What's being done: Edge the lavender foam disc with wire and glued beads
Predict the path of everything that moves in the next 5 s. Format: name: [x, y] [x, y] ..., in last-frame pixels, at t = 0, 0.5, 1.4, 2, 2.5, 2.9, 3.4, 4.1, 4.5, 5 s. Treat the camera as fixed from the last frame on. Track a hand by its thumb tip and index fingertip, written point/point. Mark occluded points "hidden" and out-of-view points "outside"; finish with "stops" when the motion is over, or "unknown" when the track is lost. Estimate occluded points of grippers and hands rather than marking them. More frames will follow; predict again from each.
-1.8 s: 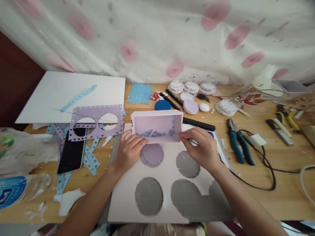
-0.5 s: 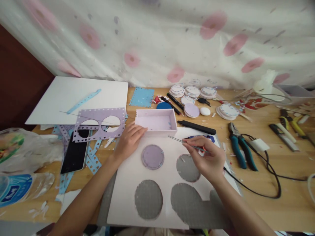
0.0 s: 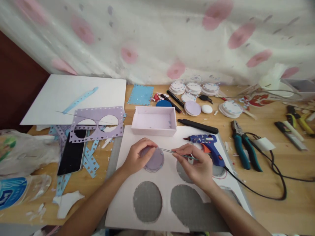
teal-handled tweezers: [178, 153] [178, 153] [178, 154] [182, 149] [152, 169] [145, 170] [146, 169] [144, 168] stops
blue hot glue gun: [208, 144] [208, 144] [208, 144] [208, 144] [208, 144] [206, 143] [191, 139] [184, 143] stops
left hand: [154, 149]/[158, 148] [154, 150]/[157, 150] [155, 151]/[158, 151] [153, 151]/[160, 149] [147, 148]/[151, 157] [150, 153]/[148, 167] [154, 153]/[150, 166] stops
right hand: [176, 155]/[177, 155] [175, 153]/[178, 154] [174, 154]/[177, 155] [181, 151]/[186, 154] [157, 168]/[150, 169] [203, 150]/[218, 146] [185, 147]/[200, 142] [180, 150]/[193, 143] stops

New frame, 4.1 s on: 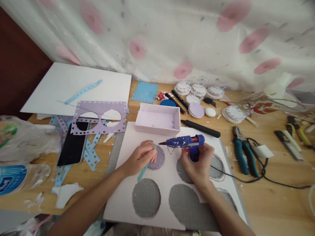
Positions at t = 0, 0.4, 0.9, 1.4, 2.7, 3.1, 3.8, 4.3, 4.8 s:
teal-handled tweezers: [146, 165] [146, 166] [146, 165] [146, 165] [160, 178] [198, 168] [182, 150] [179, 153] [177, 164]
blue hot glue gun: [188, 144] [188, 143] [188, 144] [190, 147] [203, 139] stops
left hand: [157, 150]/[150, 163] [156, 150]/[150, 163] [156, 151]/[150, 163] [157, 151]/[151, 163] [162, 152]/[165, 169] [169, 146]/[172, 153] [158, 172]/[162, 148] stops
right hand: [182, 150]/[196, 144] [182, 151]/[195, 144] [183, 152]/[195, 145] [185, 152]/[191, 148] [171, 187]/[170, 181] [189, 159]/[188, 160] [178, 150]/[177, 151] [174, 155]/[174, 155] [172, 163]/[170, 163]

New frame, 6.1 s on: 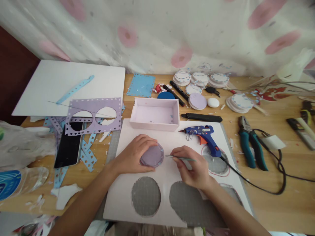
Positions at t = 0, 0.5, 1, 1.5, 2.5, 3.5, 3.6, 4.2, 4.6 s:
pale pink rectangular bead box: [155, 114] [155, 114] [154, 122] [156, 123] [152, 117] stops
teal-handled tweezers: [180, 158] [200, 151] [199, 141] [169, 136] [183, 149] [181, 151] [183, 151] [168, 162] [155, 168]
lavender foam disc with edging: [152, 155] [154, 161] stops
left hand: [156, 171]/[159, 146] [144, 140]/[144, 123] [140, 141]/[144, 143] [141, 143]/[146, 146] [156, 151]/[160, 147] [157, 150]/[159, 151] [156, 150]/[159, 150] [166, 154]/[165, 164] [153, 151]/[152, 157]
right hand: [176, 159]/[173, 159] [190, 150]/[199, 149] [187, 139]/[189, 140] [165, 134]/[163, 136] [179, 149]/[184, 150] [176, 151]/[182, 152] [180, 151]/[186, 153] [175, 174]/[174, 181] [199, 151]/[203, 144]

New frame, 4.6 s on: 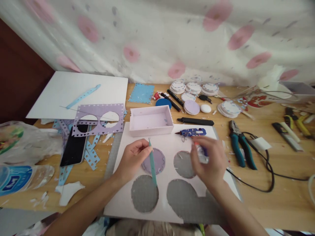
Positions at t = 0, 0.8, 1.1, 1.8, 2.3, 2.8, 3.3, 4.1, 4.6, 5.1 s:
teal-handled tweezers: [153, 163] [150, 164] [150, 163] [150, 162] [150, 163] [150, 162] [149, 163] [172, 170] [189, 144] [179, 145]
blue hot glue gun: [197, 134] [185, 136] [180, 140] [180, 141] [180, 141] [180, 141] [208, 132] [204, 137] stops
lavender foam disc with edging: [154, 161] [154, 161] [154, 161] [154, 161] [154, 161] [154, 161] [154, 161] [154, 161] [154, 161] [152, 151]
left hand: [152, 148]/[150, 153] [153, 153]/[146, 156] [152, 153]/[146, 155] [152, 154]/[146, 156] [152, 154]/[146, 157] [152, 154]/[146, 157] [151, 152]/[145, 155] [167, 151]/[161, 158] [159, 172]/[149, 141] [151, 162]/[158, 142]
right hand: [192, 148]/[194, 141] [180, 144]/[190, 139] [177, 148]/[185, 141] [177, 150]/[185, 142] [177, 149]/[185, 143] [178, 150]/[185, 143] [199, 141]/[213, 137] [173, 170]/[163, 168] [181, 143]/[185, 143] [172, 145]/[176, 146]

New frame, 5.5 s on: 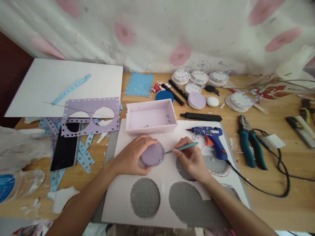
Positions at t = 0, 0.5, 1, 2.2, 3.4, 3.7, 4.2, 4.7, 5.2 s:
teal-handled tweezers: [182, 147] [181, 154] [183, 156] [181, 157] [194, 166] [192, 167] [196, 158] [190, 164] [191, 172]
left hand: [150, 165]/[159, 144] [150, 165]/[159, 144] [149, 166]/[160, 144] [149, 165]/[159, 144] [163, 155]/[166, 158] [158, 154]/[161, 158] [126, 148]/[123, 160] [158, 164]/[161, 162] [156, 162]/[164, 163]
right hand: [174, 149]/[178, 149] [174, 155]/[176, 155] [176, 157]/[177, 158] [174, 158]/[175, 160] [182, 167]/[189, 167] [181, 169]/[186, 170] [189, 161]/[195, 157] [184, 169]/[189, 164] [179, 176]/[186, 174]

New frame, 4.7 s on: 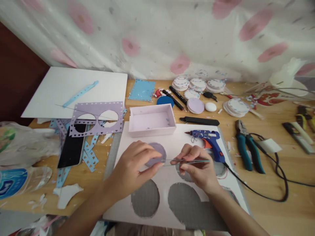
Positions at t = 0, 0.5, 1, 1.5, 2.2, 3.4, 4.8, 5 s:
pale pink rectangular bead box: [152, 120] [152, 120] [152, 120] [152, 120] [155, 130] [154, 129] [154, 123] [154, 123]
teal-handled tweezers: [187, 162] [187, 169] [197, 156] [201, 148] [166, 141] [168, 142] [200, 151] [199, 152]
left hand: [158, 161]/[161, 159] [156, 160]/[163, 161] [120, 140]/[123, 143] [139, 136]/[141, 134] [138, 148]/[143, 150] [137, 147]/[143, 150] unknown
right hand: [181, 166]/[186, 162] [177, 173]/[183, 170] [188, 158]/[195, 156] [193, 147]/[202, 146] [167, 140]/[166, 146] [165, 141]/[167, 144] [192, 151]/[203, 158] [191, 151]/[200, 158]

